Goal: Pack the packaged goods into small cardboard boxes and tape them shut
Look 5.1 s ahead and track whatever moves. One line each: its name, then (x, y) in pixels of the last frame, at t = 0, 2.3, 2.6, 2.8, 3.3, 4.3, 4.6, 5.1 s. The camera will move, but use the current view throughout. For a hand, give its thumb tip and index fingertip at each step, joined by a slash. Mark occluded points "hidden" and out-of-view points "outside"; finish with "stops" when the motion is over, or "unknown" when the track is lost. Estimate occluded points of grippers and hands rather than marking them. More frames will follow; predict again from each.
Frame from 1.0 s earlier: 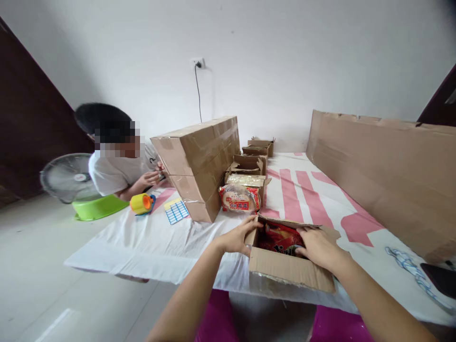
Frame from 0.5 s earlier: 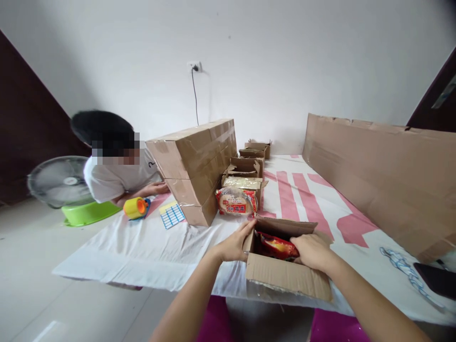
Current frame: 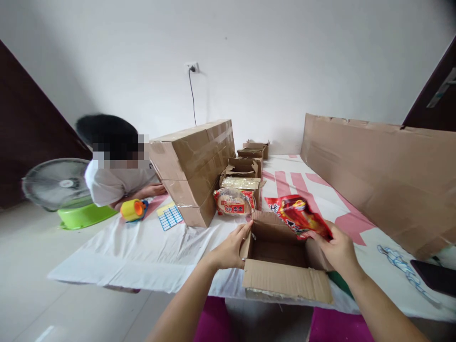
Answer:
open cardboard box with torn flaps: (284, 258) (286, 255) (286, 255) (278, 250) (261, 217) (250, 228) stops
red snack packet: (301, 216) (285, 175) (315, 201) (350, 259) (315, 292) (261, 261) stops
small blue-edged label sticker: hidden hidden hidden hidden (278, 198) (284, 224) (286, 231) (287, 233)
left hand: (248, 269)/(253, 221) (272, 180)/(271, 174) (271, 226)/(267, 206) (275, 295)/(285, 257) (241, 222)/(240, 209) (239, 246)/(247, 232) (238, 247)/(248, 234) (239, 248)/(248, 236)
right hand: (311, 231)/(312, 221) (289, 184)/(288, 181) (326, 214)/(321, 210) (366, 276)/(350, 257) (335, 304)/(317, 274) (290, 239)/(288, 235) (290, 229)/(283, 228) (290, 231)/(283, 230)

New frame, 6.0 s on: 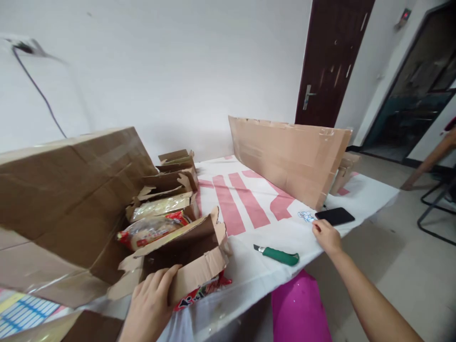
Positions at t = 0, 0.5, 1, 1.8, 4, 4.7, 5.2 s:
open cardboard box with torn flaps: (178, 261) (175, 261) (185, 261) (163, 250) (159, 218) stops
red snack packet: (203, 291) (203, 291) (203, 291) (203, 291) (166, 243) (166, 235) (161, 238)
small blue-edged label sticker: (312, 219) (324, 232) (317, 227) hidden hidden hidden hidden
left hand: (174, 290)/(180, 269) (173, 292)/(178, 270) (172, 293)/(182, 271) (135, 271)/(133, 251) (171, 251)/(170, 233) (173, 244)/(167, 226) outside
right hand: (315, 226)/(311, 225) (331, 237)/(324, 236) (321, 233)/(315, 229) (275, 258)/(271, 255) unknown

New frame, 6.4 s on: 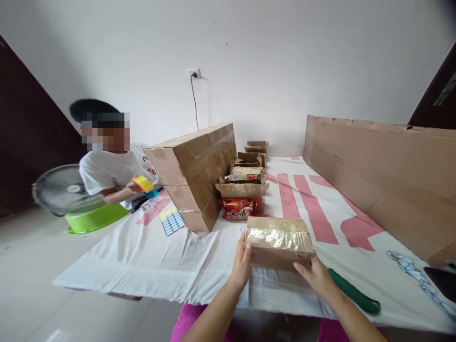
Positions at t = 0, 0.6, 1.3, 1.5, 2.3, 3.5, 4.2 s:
green utility knife: (352, 291) (352, 291) (339, 279) (342, 256) (323, 246) (317, 227) (347, 233)
left hand: (247, 243)/(247, 231) (251, 244)/(247, 234) (256, 245)/(252, 238) (263, 252)/(256, 241) (271, 251)/(262, 245) (269, 255)/(261, 248) (265, 256)/(263, 256)
right hand: (297, 262)/(296, 250) (309, 263)/(311, 249) (330, 268)/(322, 260) (340, 249)/(332, 239) (319, 242)/(301, 240) (298, 234)/(294, 236) (339, 229)/(316, 227)

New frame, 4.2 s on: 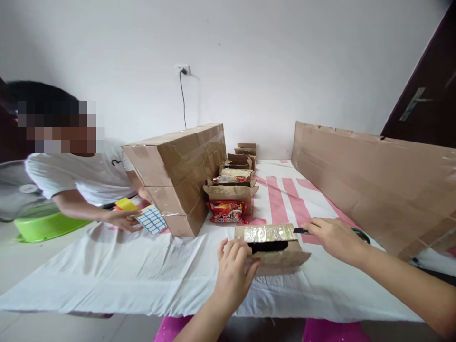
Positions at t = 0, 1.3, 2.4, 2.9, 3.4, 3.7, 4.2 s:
small cardboard box with yellowish tape: (271, 249) (270, 260) (270, 248) (271, 252) (266, 259) (271, 257) (272, 257)
green utility knife: (331, 234) hidden (348, 282) stops
left hand: (254, 259)/(251, 260) (246, 277)/(253, 263) (250, 274)/(235, 228) (252, 273)/(239, 242) (248, 287)/(233, 255) (253, 291)/(237, 258) (254, 290)/(239, 258)
right hand: (323, 230)/(303, 229) (283, 264)/(286, 260) (295, 231)/(287, 217) (286, 245)/(284, 221) (291, 289)/(290, 234) (279, 262)/(272, 257) (274, 284)/(270, 274)

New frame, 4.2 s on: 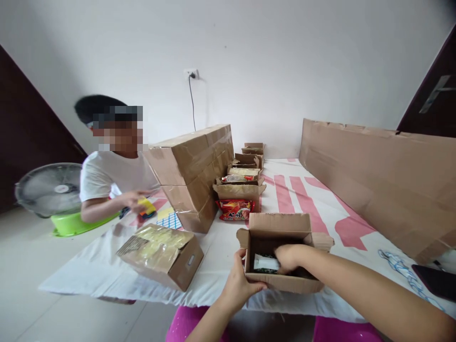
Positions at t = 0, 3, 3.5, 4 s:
small cardboard box with yellowish tape: (281, 254) (269, 243) (244, 236) (238, 231)
green and white packet: (266, 263) (304, 301) (264, 281) (260, 270)
left hand: (264, 285)/(249, 254) (252, 268)/(248, 258) (228, 249)/(226, 245) (227, 245)/(223, 243)
right hand: (283, 280)/(280, 271) (311, 317)/(301, 280) (268, 296)/(268, 272) (264, 282)/(269, 262)

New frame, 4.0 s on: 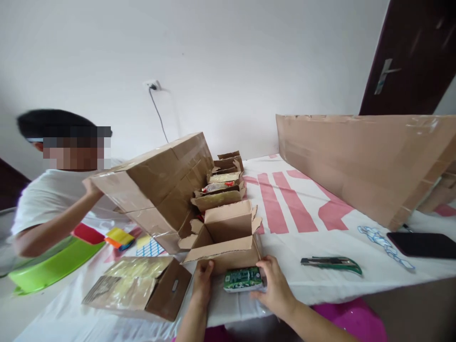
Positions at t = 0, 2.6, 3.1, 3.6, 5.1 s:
small cardboard box with yellowish tape: (224, 241) (239, 237) (262, 240) (254, 238) (260, 232)
small blue-edged label sticker: hidden hidden (232, 247) (221, 246) (219, 246)
left hand: (213, 259)/(210, 257) (222, 258)/(216, 254) (234, 271)/(224, 257) (219, 251)/(222, 242) (218, 252)/(224, 247)
right hand: (255, 288)/(257, 266) (322, 251)/(320, 240) (284, 246)/(283, 240) unknown

